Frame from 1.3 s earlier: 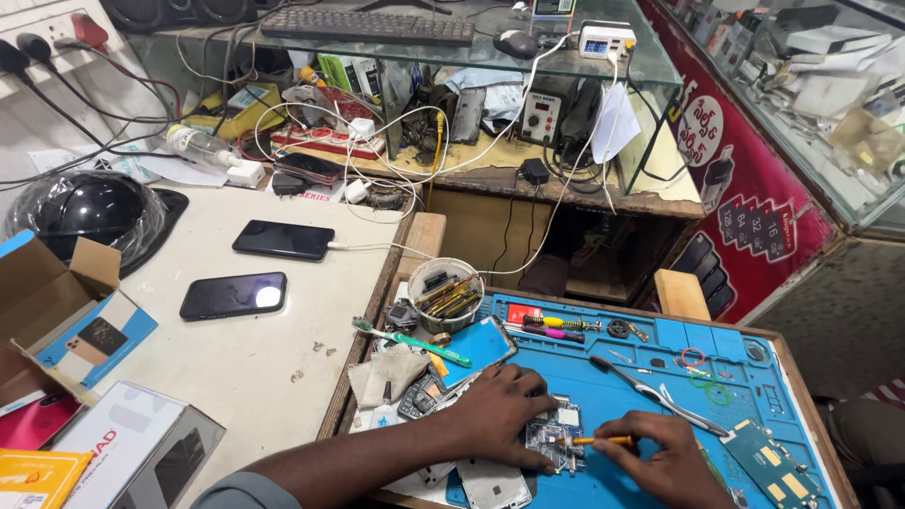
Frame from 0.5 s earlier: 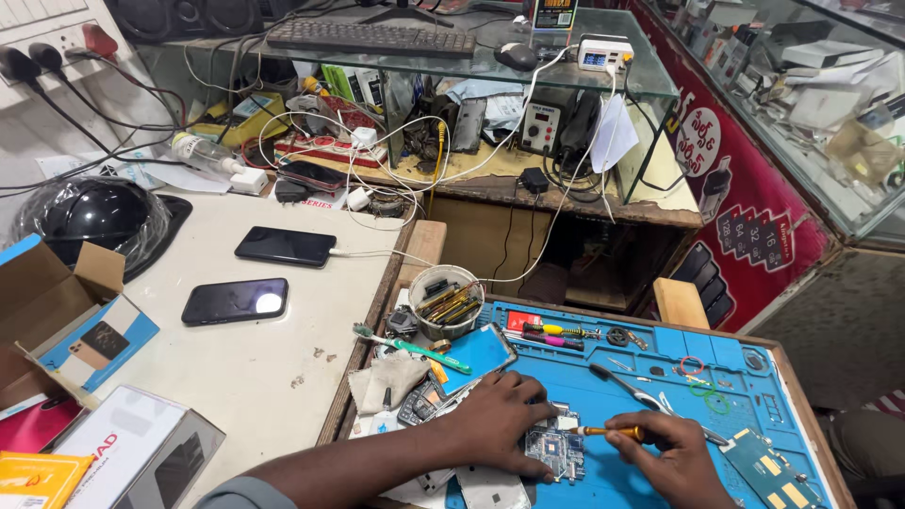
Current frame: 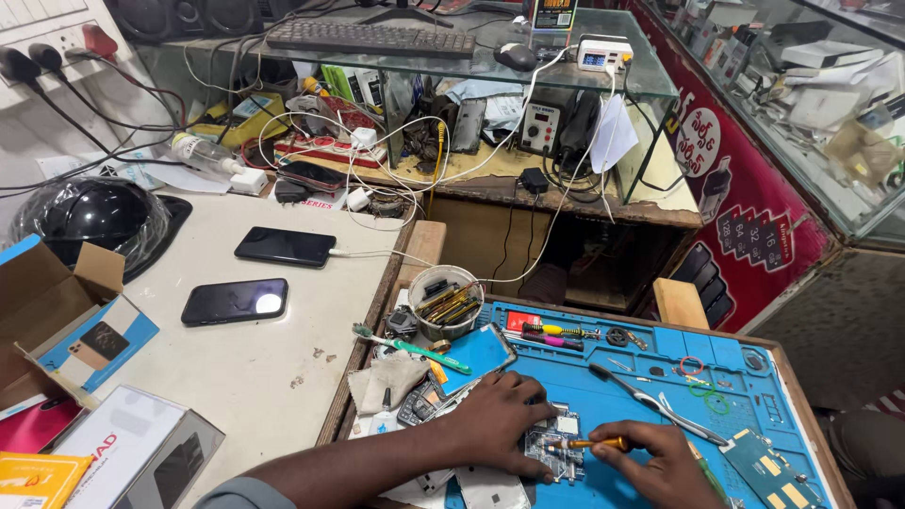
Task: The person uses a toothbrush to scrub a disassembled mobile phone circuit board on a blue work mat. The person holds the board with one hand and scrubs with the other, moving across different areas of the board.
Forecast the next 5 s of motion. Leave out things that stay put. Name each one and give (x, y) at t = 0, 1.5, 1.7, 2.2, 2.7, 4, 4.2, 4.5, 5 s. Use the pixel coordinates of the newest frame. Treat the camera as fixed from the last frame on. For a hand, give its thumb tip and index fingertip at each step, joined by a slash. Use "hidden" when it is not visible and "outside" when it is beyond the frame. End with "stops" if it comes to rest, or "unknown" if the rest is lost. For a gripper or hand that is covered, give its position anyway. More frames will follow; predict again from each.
orange-handled precision tool: (594, 444) (611, 423) (603, 423) (607, 421) (604, 422) (598, 434) (600, 444) (595, 440) (593, 448)
right hand: (602, 452)/(592, 437) (615, 434)/(609, 419) (609, 436)/(602, 418) (610, 430)/(610, 416) (609, 432)/(605, 418) (603, 449)/(594, 428) (605, 457)/(593, 441) (599, 455)/(592, 435) (600, 453)/(594, 443)

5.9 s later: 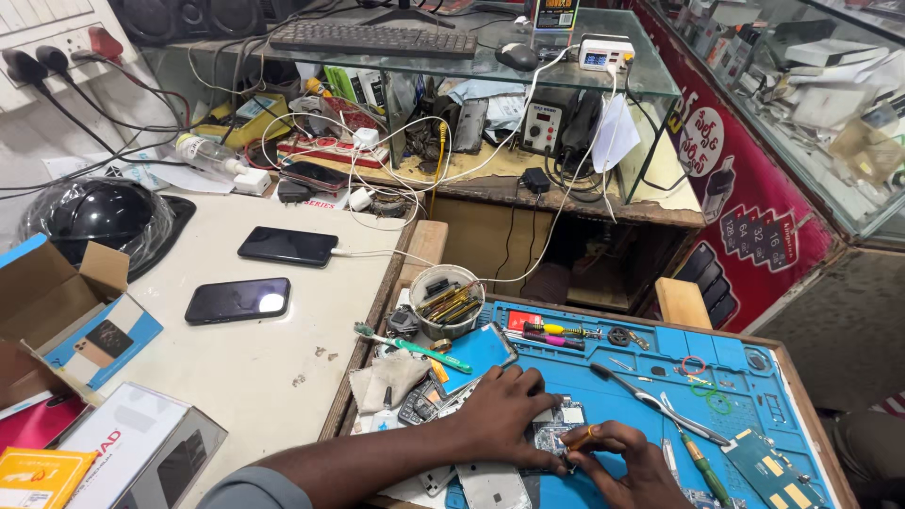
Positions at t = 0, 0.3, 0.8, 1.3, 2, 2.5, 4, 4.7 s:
orange-handled precision tool: (580, 438) (578, 443) (572, 442) (578, 439) (573, 445) (570, 446) (564, 442) (561, 442)
right hand: (578, 458)/(593, 427) (580, 463)/(587, 435) (571, 468)/(581, 435) (576, 469)/(591, 428) (573, 470)/(582, 436) (571, 471)/(578, 436) (566, 470)/(571, 432) (565, 469)/(563, 433)

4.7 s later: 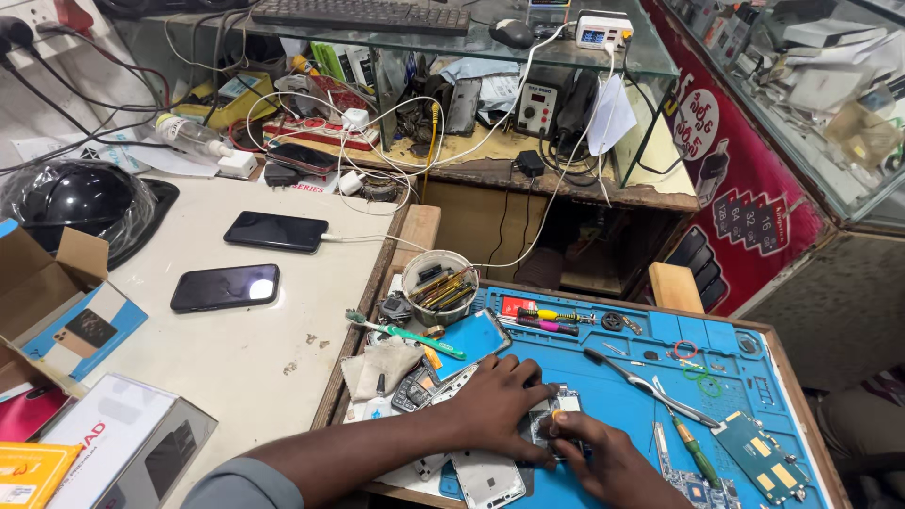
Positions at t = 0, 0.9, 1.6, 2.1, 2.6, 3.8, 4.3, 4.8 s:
orange-handled precision tool: (554, 424) (552, 420) (554, 417) (568, 406) (589, 400) stops
blue phone circuit board: (556, 423) (556, 422) (558, 422) (565, 414) (578, 406) stops
right hand: (559, 450)/(557, 416) (556, 448)/(559, 405) (559, 451)/(562, 404) (571, 439)/(583, 394) (587, 420)/(601, 386) (581, 418)/(602, 385) stops

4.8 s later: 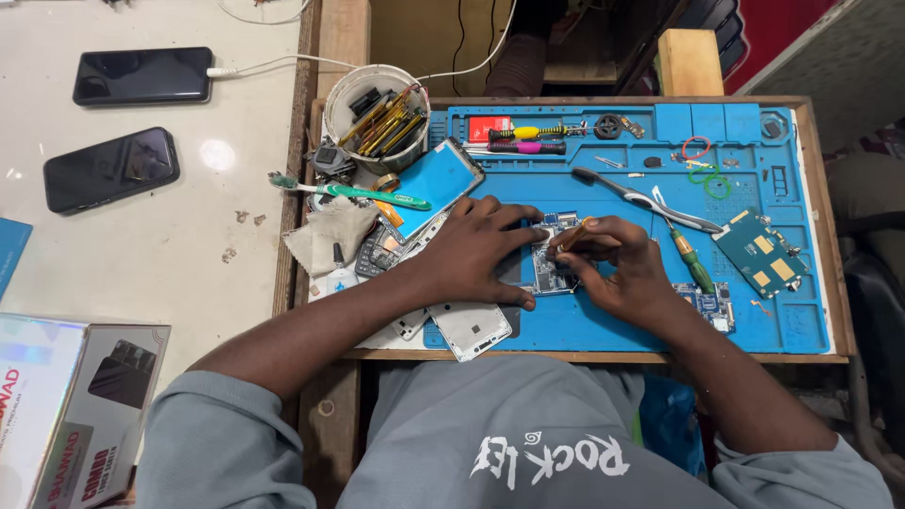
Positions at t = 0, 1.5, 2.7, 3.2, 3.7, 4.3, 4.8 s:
orange-handled precision tool: (574, 235) (567, 238) (565, 235) (573, 240) (566, 245) (568, 242) (605, 239)
right hand: (563, 260)/(590, 224) (558, 261)/(582, 223) (554, 262)/(576, 221) (555, 263)/(593, 225) (562, 270)/(577, 224) (563, 274)/(580, 220) (579, 251)/(616, 219)

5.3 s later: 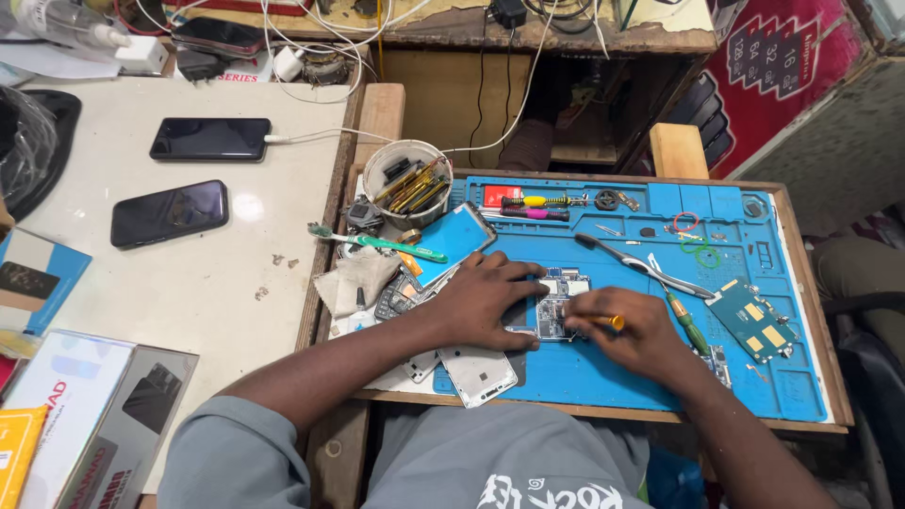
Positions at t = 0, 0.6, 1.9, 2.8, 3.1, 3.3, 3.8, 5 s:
orange-handled precision tool: (601, 321) (591, 335) (583, 346) (577, 354) (574, 348) (577, 342) (564, 345) (595, 334)
right hand: (569, 328)/(568, 312) (562, 343)/(563, 328) (560, 351)/(555, 334) (569, 357)/(551, 341) (570, 351)/(552, 334) (571, 345)/(553, 327) (572, 348)/(550, 329) (572, 346)/(562, 331)

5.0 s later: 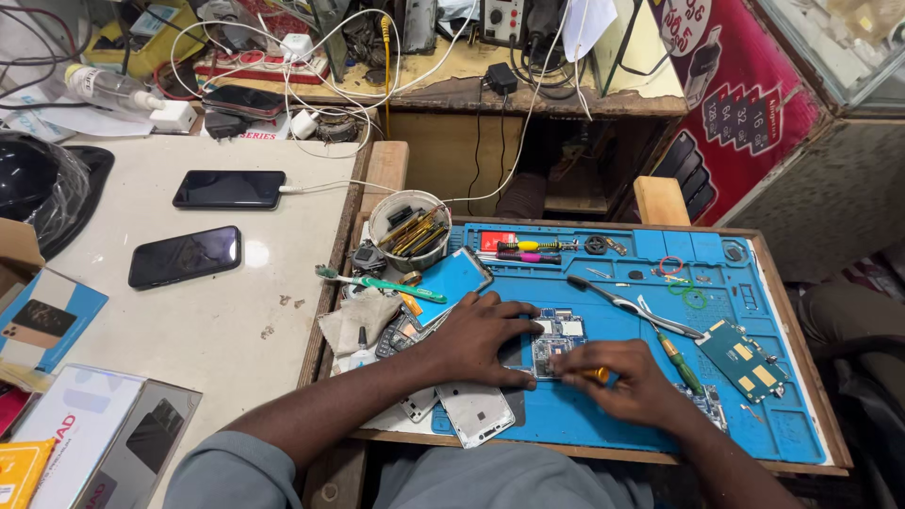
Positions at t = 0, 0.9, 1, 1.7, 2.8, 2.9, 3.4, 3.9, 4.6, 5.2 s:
orange-handled precision tool: (590, 372) (591, 371) (590, 367) (592, 366) (598, 371) (609, 351) (650, 307) (636, 306) (631, 296) (631, 296)
green and white toothbrush: (380, 283) (380, 283) (380, 283) (380, 283) (380, 283) (380, 283) (369, 284) (369, 279) (441, 302) (563, 346)
left hand: (527, 392)/(533, 331) (526, 397)/(534, 335) (526, 397)/(534, 335) (526, 397)/(534, 333) (527, 396)/(535, 333) (524, 394)/(532, 333) (455, 302)/(472, 286) (436, 300)/(462, 288) (504, 381)/(541, 332) (560, 471)/(590, 470)
right hand: (568, 385)/(558, 369) (566, 379)/(563, 365) (568, 373)/(565, 359) (568, 372)/(567, 361) (573, 382)/(570, 372) (586, 356)/(584, 343) (652, 312)/(643, 297) (630, 313)/(632, 296) (605, 325)/(611, 316) (572, 383)/(556, 332)

